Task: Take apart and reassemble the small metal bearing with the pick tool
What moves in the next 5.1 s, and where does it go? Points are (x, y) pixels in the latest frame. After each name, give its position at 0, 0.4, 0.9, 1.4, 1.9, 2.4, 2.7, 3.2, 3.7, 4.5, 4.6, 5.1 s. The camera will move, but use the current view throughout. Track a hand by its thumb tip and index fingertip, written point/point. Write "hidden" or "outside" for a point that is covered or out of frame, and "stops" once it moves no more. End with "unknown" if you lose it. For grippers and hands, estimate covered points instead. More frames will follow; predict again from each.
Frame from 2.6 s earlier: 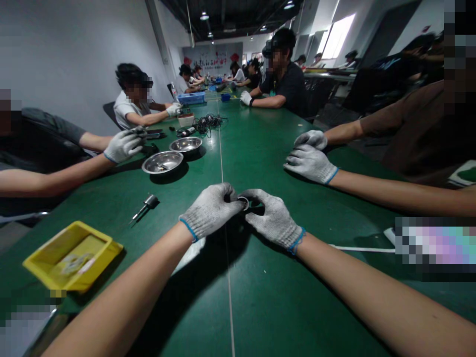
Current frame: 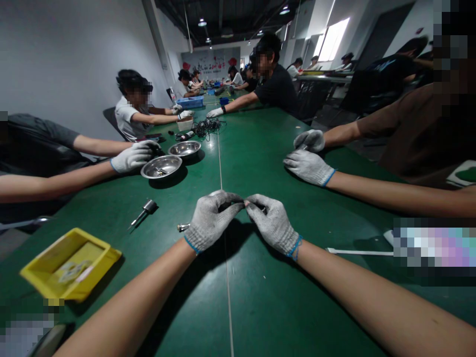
small metal bearing: (258, 206) (260, 208) (258, 215) stops
left hand: (241, 204)/(243, 203) (241, 203)/(244, 202) (256, 217)/(258, 216) (256, 219)/(260, 219) (257, 218)/(259, 217) (252, 213)/(255, 213) (256, 215)/(258, 214) (256, 216)/(259, 215) (255, 216)/(258, 216) (254, 214)/(256, 218) stops
right hand: (244, 202)/(242, 210) (255, 219)/(250, 191) (253, 227)/(249, 191) (247, 228)/(246, 191) (249, 228)/(248, 191) (255, 230)/(252, 192) (254, 229)/(250, 192) (251, 229)/(250, 192) stops

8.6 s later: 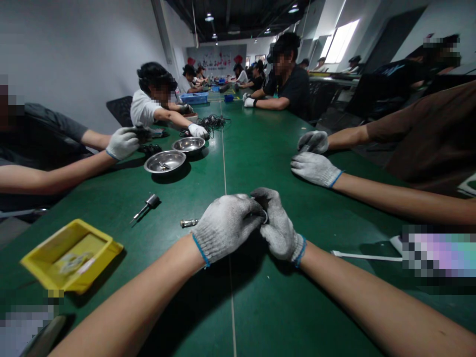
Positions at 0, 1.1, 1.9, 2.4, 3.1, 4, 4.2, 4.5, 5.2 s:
small metal bearing: (263, 216) (264, 212) (261, 211) (260, 201) (261, 195) stops
left hand: (260, 218)/(263, 218) (259, 211)/(260, 214) (246, 200)/(250, 201) (234, 205)/(235, 201) (237, 208)/(236, 210) (241, 201)/(242, 200) stops
right hand: (255, 229)/(253, 197) (258, 225)/(256, 194) (259, 223)/(256, 194) (253, 208)/(257, 186) (253, 202)/(253, 193) (249, 196)/(253, 195) (247, 199)/(252, 198) stops

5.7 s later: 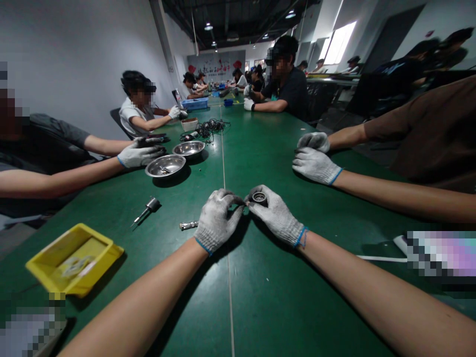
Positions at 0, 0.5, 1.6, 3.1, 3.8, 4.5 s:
small metal bearing: (259, 198) (258, 198) (255, 205) (253, 209) stops
left hand: (239, 206)/(242, 204) (241, 206)/(242, 204) (250, 205)/(252, 205) (250, 209)/(254, 212) (250, 209)/(254, 212) (253, 209)/(247, 211)
right hand: (247, 204)/(249, 200) (246, 205)/(249, 200) (249, 214)/(246, 206) (247, 218)/(244, 210) stops

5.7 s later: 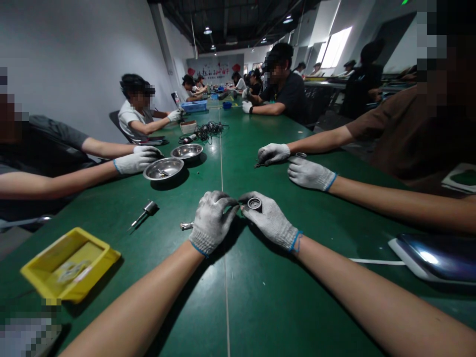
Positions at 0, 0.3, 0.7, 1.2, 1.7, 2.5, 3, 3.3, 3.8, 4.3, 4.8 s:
left hand: (235, 206)/(236, 204) (236, 206)/(237, 204) (235, 205)/(238, 203) (237, 207)/(238, 205) (232, 201)/(235, 201) (245, 208)/(250, 206) (244, 208)/(247, 209) (243, 207)/(244, 207) (248, 208)/(242, 211) (247, 213)/(246, 210) (246, 210)/(244, 204)

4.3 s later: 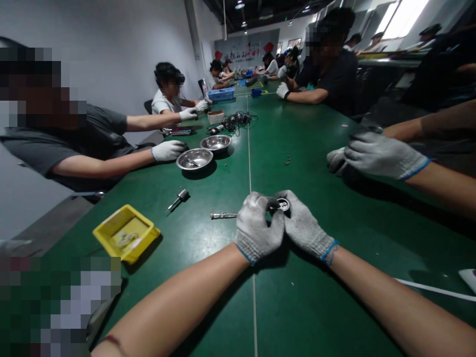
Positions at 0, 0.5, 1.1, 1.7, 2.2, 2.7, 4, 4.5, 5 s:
small metal bearing: (283, 205) (286, 202) (286, 204) (300, 200) (318, 195) (303, 201) (299, 198) (298, 199) (309, 194)
silver pick tool: (223, 215) (223, 215) (223, 215) (223, 215) (223, 215) (223, 215) (223, 215) (223, 215) (260, 210)
left hand: (278, 210)/(278, 208) (277, 207)/(275, 200) (247, 166)/(231, 159) (299, 165)/(292, 155) (295, 207)/(300, 192) (288, 239)/(305, 229) (277, 243)/(272, 243) (259, 222)/(255, 218) (254, 217)/(249, 218)
right hand: (276, 210)/(274, 203) (277, 205)/(279, 203) (273, 202)/(277, 207) (288, 193)/(290, 198) (302, 190)/(305, 192) (289, 197)/(293, 196) (283, 199)/(284, 199) (282, 197)/(283, 201) (296, 182)/(293, 200)

